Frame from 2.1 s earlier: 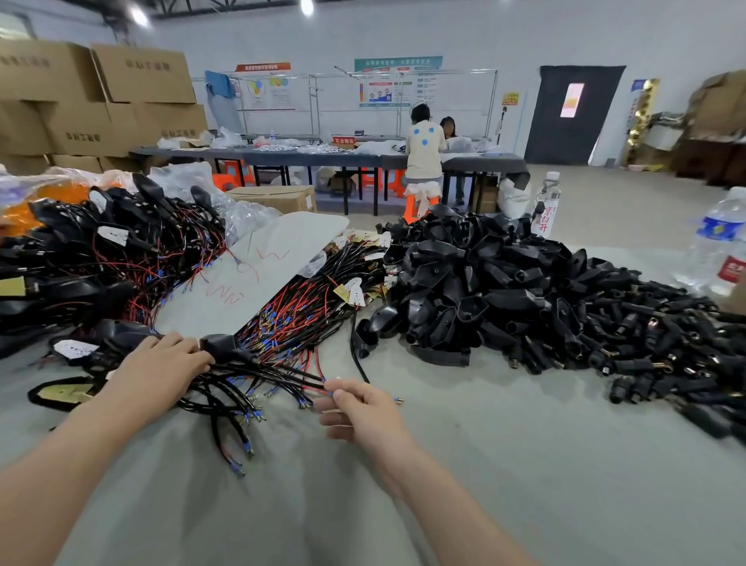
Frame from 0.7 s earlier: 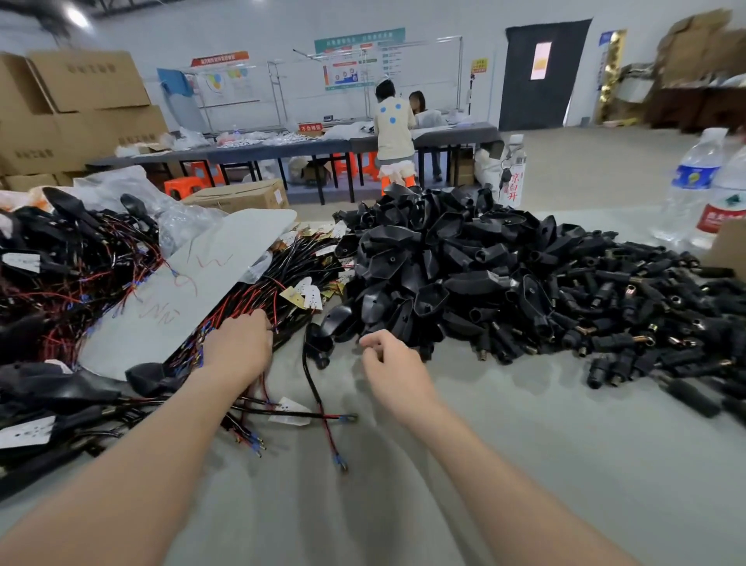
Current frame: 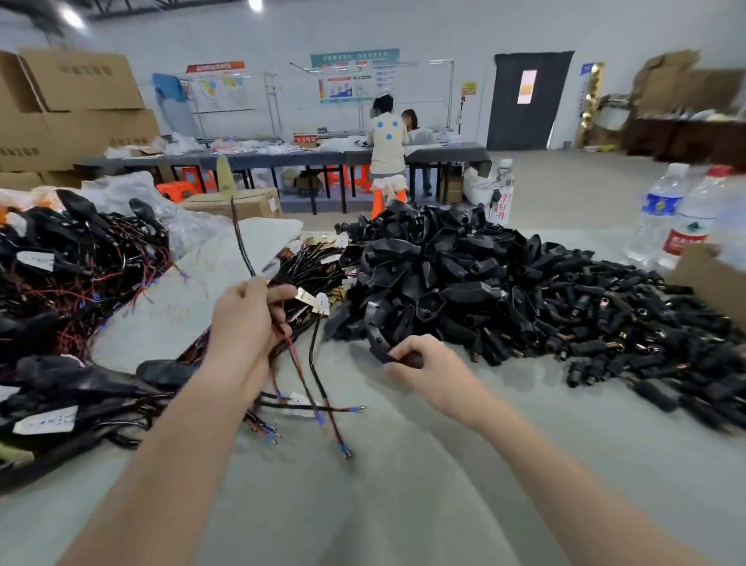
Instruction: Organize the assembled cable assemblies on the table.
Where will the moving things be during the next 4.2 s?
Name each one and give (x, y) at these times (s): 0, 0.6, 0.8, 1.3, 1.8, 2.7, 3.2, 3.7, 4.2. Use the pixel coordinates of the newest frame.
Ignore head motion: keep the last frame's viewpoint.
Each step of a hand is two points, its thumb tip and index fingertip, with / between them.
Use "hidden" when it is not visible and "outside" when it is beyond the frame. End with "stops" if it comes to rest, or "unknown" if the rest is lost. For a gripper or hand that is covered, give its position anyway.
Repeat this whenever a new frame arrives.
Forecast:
black cable with red lead and yellow board: (256, 289) (375, 418) (381, 421) (400, 439) (406, 444) (512, 418) (543, 417) (559, 419) (497, 412)
black teardrop plastic housing: (387, 348) (529, 413) (541, 412) (535, 414) (537, 419) (483, 419) (483, 402) (472, 406) (415, 388)
left hand: (259, 282)/(270, 281) (453, 418)/(448, 389) (466, 406)/(460, 407) (492, 426)/(500, 424) (496, 423)/(509, 429) (479, 424)/(472, 414) (447, 410)/(448, 390) (433, 422)/(440, 418) (604, 407)/(611, 389)
right hand: (383, 368)/(391, 365) (560, 436)/(536, 429) (570, 433)/(548, 413) (553, 433)/(549, 396) (544, 434)/(542, 406) (639, 413)/(617, 409) (699, 441)/(656, 422) (725, 451)/(688, 415) (609, 402)/(616, 379)

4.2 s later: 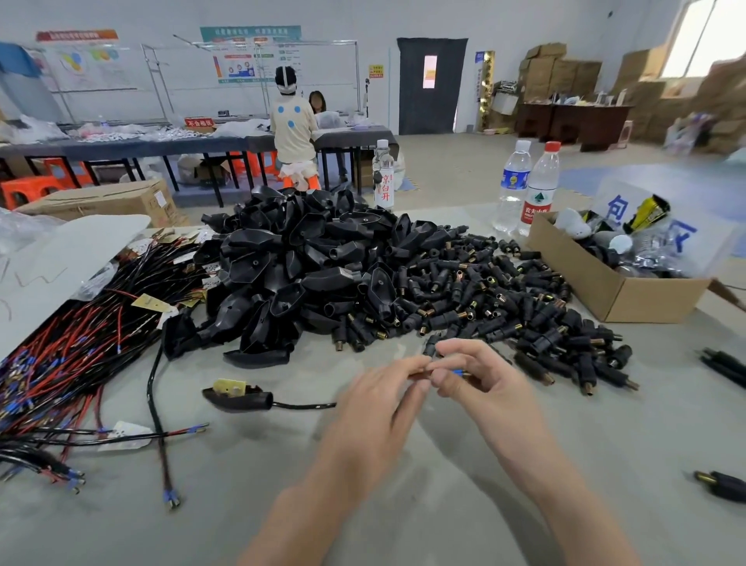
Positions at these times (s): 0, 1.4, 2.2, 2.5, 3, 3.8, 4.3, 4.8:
black cable with red lead and yellow board: (326, 406) (300, 428) (278, 429) (287, 427) (287, 428) (283, 415) (287, 415) (290, 416)
black cylindrical stem with brass tip: (432, 344) (442, 364) (429, 379) (424, 385) (423, 382) (409, 375) stops
left hand: (425, 382)/(435, 362) (383, 376)/(385, 385) (347, 362)/(346, 370) (362, 365)/(362, 372) (360, 364)/(361, 372) (357, 371)/(370, 386) (368, 401)/(386, 412) (371, 416)/(365, 431)
right hand: (433, 375)/(436, 352) (451, 373)/(434, 364) (441, 382)/(418, 370) (438, 385)/(416, 371) (434, 385)/(414, 370) (433, 370)/(423, 366) (436, 369)/(431, 365) (434, 370)/(431, 368)

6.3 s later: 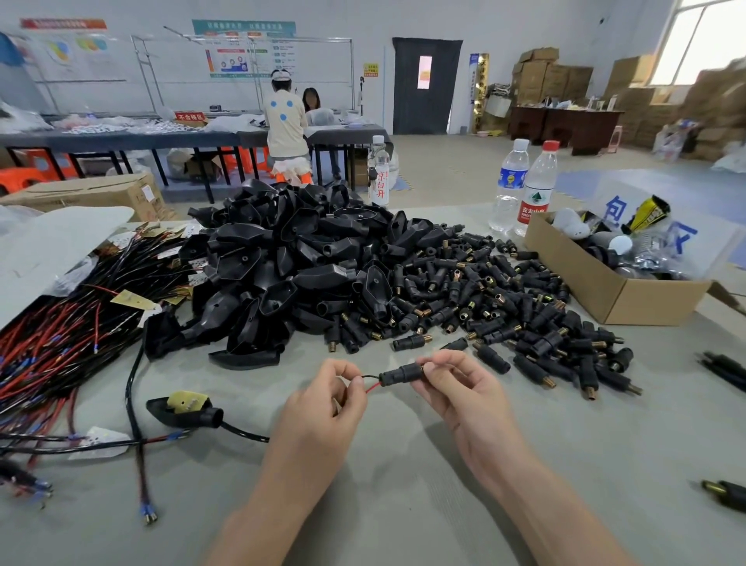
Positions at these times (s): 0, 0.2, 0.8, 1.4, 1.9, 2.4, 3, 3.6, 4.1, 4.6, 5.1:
black cable with red lead and yellow board: (266, 440) (266, 438) (268, 430) (271, 424) (285, 442) (294, 456) (282, 447) (261, 447) (265, 444) (284, 431) (289, 442)
left hand: (361, 382)/(359, 386) (364, 385)/(358, 386) (365, 395)/(361, 400) (371, 388)/(367, 398) (348, 370)/(359, 390) (337, 371)/(345, 378) (372, 382)/(378, 370) (369, 390)/(368, 377) (378, 396)/(378, 392) (374, 386)/(380, 391) (387, 404)/(379, 411)
right hand: (426, 368)/(428, 361) (423, 370)/(431, 371) (421, 368)/(431, 371) (415, 379)/(413, 350) (416, 379)/(416, 344) (409, 383)/(406, 352) (420, 377)/(422, 346) (414, 379)/(416, 345) (419, 375)/(412, 359) (442, 354)/(432, 358) (444, 357)/(430, 364)

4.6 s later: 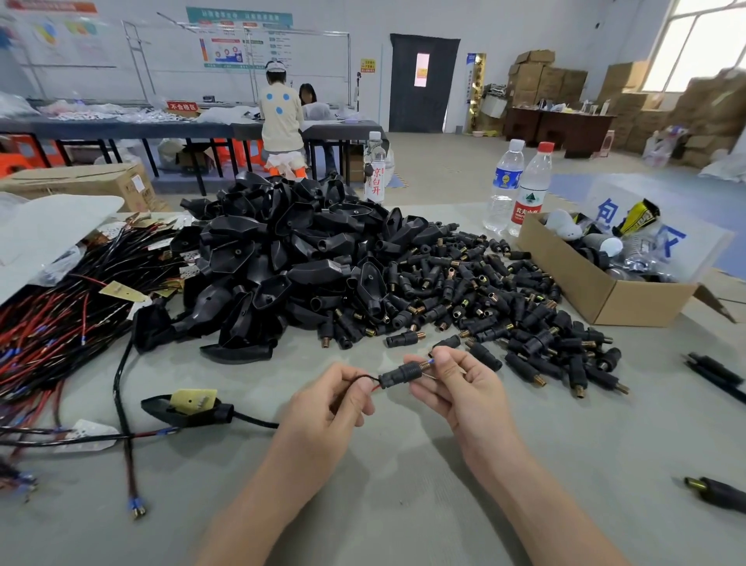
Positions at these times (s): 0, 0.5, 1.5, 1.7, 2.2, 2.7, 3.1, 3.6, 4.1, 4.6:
black cable with red lead and yellow board: (275, 426) (280, 437) (283, 436) (284, 437) (282, 428) (279, 430) (283, 423) (274, 418) (356, 405) (380, 379)
black teardrop plastic housing: (186, 411) (186, 411) (186, 411) (186, 411) (186, 411) (186, 411) (186, 411) (186, 411) (186, 411) (212, 421)
black cylindrical stem with brass tip: (401, 375) (401, 382) (404, 370) (401, 369) (404, 364) (398, 368) (385, 373) (390, 379) (398, 377) (412, 364)
left hand: (367, 382)/(373, 387) (379, 400)/(371, 407) (377, 380)/(382, 387) (371, 382)/(378, 397) (372, 376)/(372, 383) (373, 377)/(373, 389) (385, 385)/(389, 381) (383, 390)/(384, 391) (389, 398)/(386, 377) (373, 383)/(367, 400)
right hand: (435, 351)/(425, 355) (436, 354)/(423, 361) (430, 356)/(409, 353) (427, 356)/(409, 350) (430, 355)/(411, 348) (424, 360)/(406, 350) (425, 352)/(399, 349) (441, 350)/(415, 356) (443, 349)/(423, 351) (432, 355)/(417, 347)

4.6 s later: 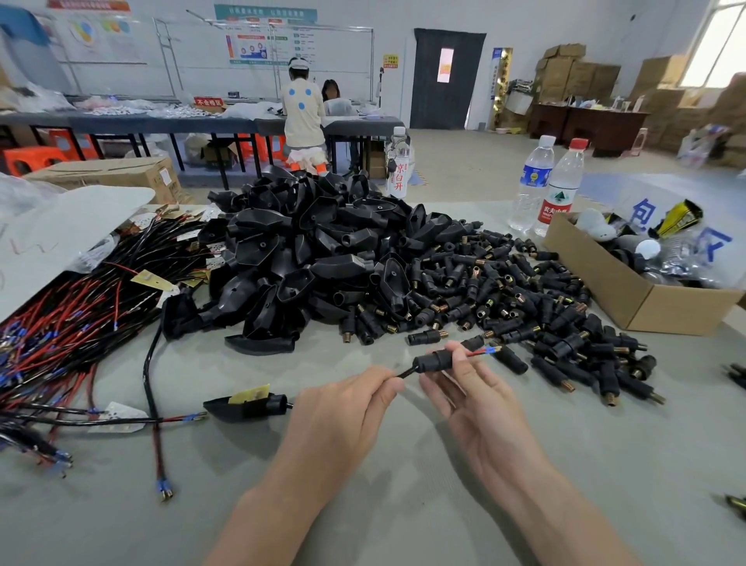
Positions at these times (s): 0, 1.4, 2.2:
black cable with red lead and yellow board: (402, 375) (449, 360) (478, 356)
black teardrop plastic housing: (245, 407) (372, 396) (349, 394)
black cylindrical stem with brass tip: (435, 362) (405, 378) (412, 381)
left hand: (396, 379)/(388, 396) (403, 394)/(400, 374) (381, 408)/(380, 374)
right hand: (456, 354)/(440, 345) (422, 371)/(413, 362) (435, 382)/(421, 366)

